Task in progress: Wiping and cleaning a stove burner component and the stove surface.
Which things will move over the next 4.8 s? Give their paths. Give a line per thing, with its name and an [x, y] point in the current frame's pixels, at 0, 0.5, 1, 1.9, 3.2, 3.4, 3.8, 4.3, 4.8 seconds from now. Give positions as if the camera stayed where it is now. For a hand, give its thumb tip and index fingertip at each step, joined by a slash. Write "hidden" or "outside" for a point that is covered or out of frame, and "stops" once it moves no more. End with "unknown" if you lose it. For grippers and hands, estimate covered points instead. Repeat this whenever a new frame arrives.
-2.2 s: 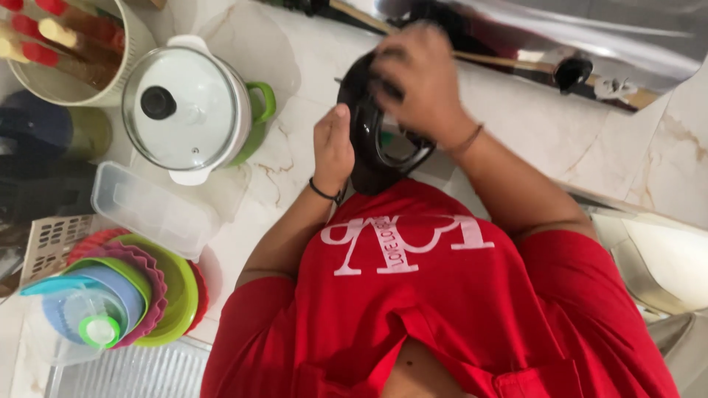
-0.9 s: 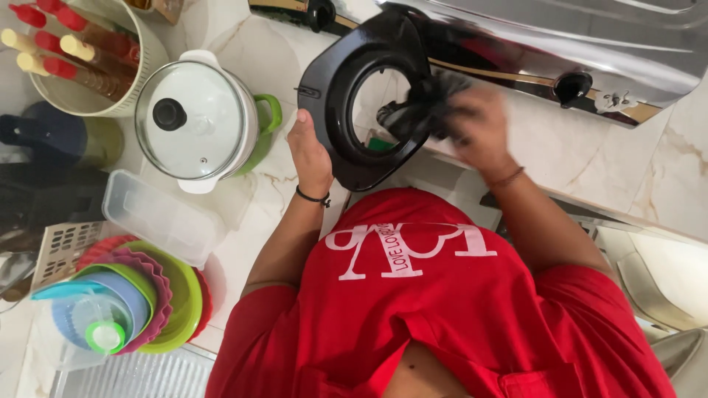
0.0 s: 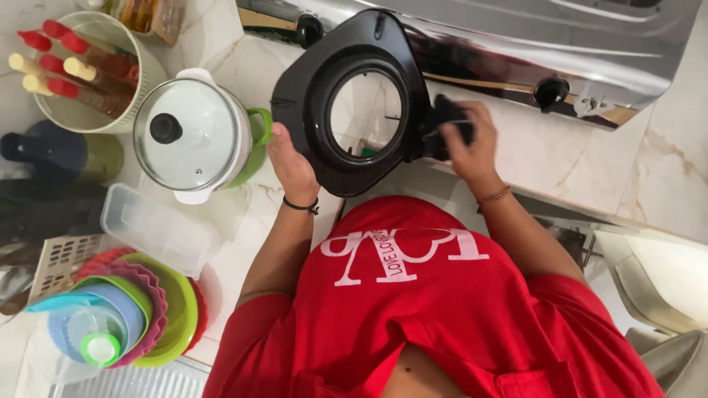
black square burner grate: [354, 106] [371, 95] [392, 113] [353, 135] [343, 131] stops
black and grey striped cloth: [445, 128] [412, 144] [470, 139] [409, 132] [402, 128] [406, 127] [393, 89] [398, 88] [333, 84]
left hand: [276, 127]/[294, 138] [273, 126]/[294, 98] [316, 159]/[325, 141] [346, 165]/[343, 152] [305, 146]/[328, 146] stops
right hand: [448, 124]/[458, 109] [440, 135]/[421, 119] [437, 162]/[436, 131] [404, 173]/[394, 168] [378, 164]/[373, 152] [402, 140]/[402, 129] [398, 116]/[401, 104] [390, 117]/[393, 110] [312, 113]/[310, 103]

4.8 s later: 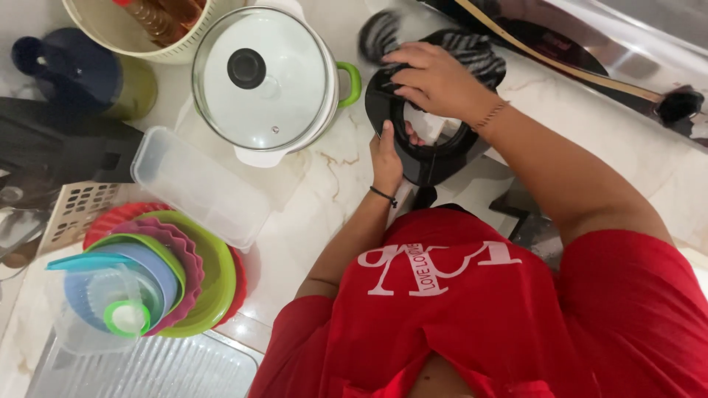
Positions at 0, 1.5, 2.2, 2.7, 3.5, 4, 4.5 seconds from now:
black square burner grate: [431, 111] [435, 103] [431, 91] [436, 102] stops
black and grey striped cloth: [442, 55] [481, 81] [417, 124] [411, 51] [580, 102] [530, 90] [536, 102]
left hand: [384, 119]/[408, 128] [368, 114]/[408, 121] [361, 103]/[401, 86] [378, 100]/[406, 100] [380, 104]/[403, 99] [384, 107]/[407, 106] [381, 108]/[405, 106]
right hand: [406, 85]/[407, 73] [468, 85]/[486, 59] [410, 134]/[401, 111] [422, 58]/[419, 32] [639, 38]/[639, 15] [477, 92]/[466, 76] [556, 73]/[540, 73]

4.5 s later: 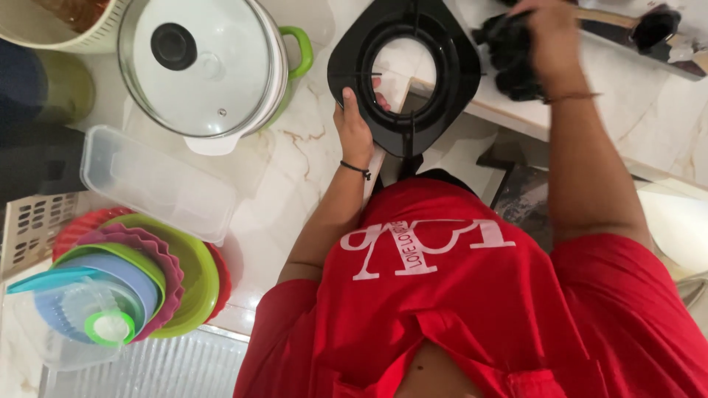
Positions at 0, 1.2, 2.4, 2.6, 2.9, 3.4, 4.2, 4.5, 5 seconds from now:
black square burner grate: [404, 73] [387, 64] outside outside outside outside outside outside outside
black and grey striped cloth: [513, 55] [538, 66] [533, 92] stops
left hand: [344, 87]/[371, 80] [312, 92]/[340, 73] outside outside outside outside outside outside outside
right hand: [531, 22]/[513, 24] [561, 84]/[580, 81] outside outside outside outside outside outside outside

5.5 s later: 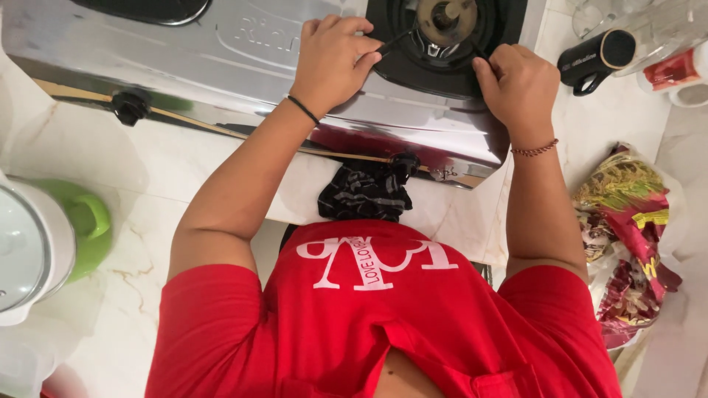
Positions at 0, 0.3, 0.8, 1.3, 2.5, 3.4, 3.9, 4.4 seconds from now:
black square burner grate: [445, 27] [443, 28] [444, 49] stops
black and grey striped cloth: [364, 192] [364, 192] [364, 192] [375, 193] outside [315, 8] [329, 78] [471, 114]
left hand: [376, 57]/[379, 52] [375, 56]/[378, 49] [350, 206]/[362, 183] [342, 221]/[351, 201] [206, 225]/[205, 215] [199, 214]/[199, 209] [198, 223]/[198, 217] [198, 216]/[198, 209]
right hand: [481, 62]/[499, 75] [496, 63]/[503, 76] [460, 230]/[453, 227] [398, 225]/[404, 212] outside [250, 12]/outside [291, 117]/[288, 96] [494, 137]/[505, 119]

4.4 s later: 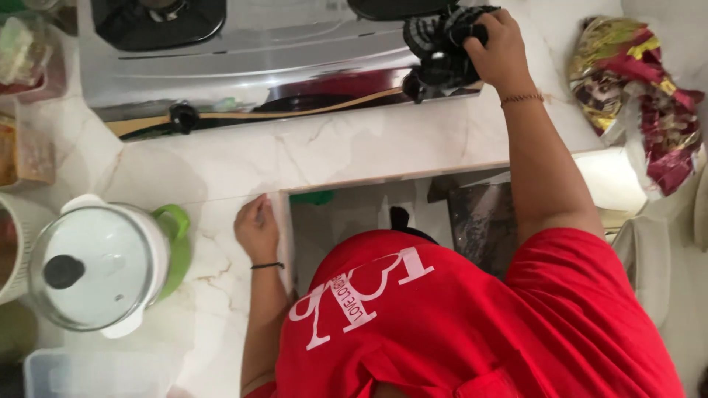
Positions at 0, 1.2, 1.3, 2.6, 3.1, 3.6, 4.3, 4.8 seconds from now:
black and grey striped cloth: [448, 50] [549, 89] [545, 83] [411, 159] [295, 167] [307, 174] outside [268, 248]
left hand: [265, 201]/[264, 196] [358, 149]/[354, 143] [360, 152]/[356, 146] [429, 176]/[429, 155] [300, 164]/[274, 145] [323, 176]/[303, 156] [287, 388]/[261, 390] [289, 243]/[268, 234]
right hand: [472, 40]/[475, 24] [510, 120]/[504, 89] [501, 107]/[496, 81] [429, 144]/[416, 129] [411, 176]/[407, 159] [419, 164]/[417, 141] [412, 166]/[405, 135] [416, 156]/[411, 124]

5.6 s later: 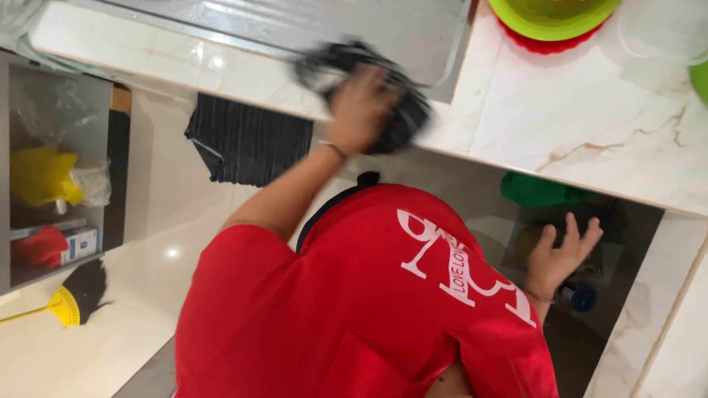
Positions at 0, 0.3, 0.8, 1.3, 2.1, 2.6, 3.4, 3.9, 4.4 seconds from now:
black and grey striped cloth: [367, 93] [468, 109] [549, 146] [689, 187] outside outside outside outside outside
left hand: [386, 111]/[399, 88] [459, 158]/[495, 128] [373, 107]/[382, 85] [479, 140]/[491, 131] [572, 162]/[585, 156] [560, 148]/[571, 148] [694, 313]/[706, 318] [689, 311]/[706, 313] [685, 314]/[702, 317]
right hand: [547, 225]/[570, 214] [465, 174]/[498, 142] [536, 129]/[566, 111] outside outside outside outside outside outside

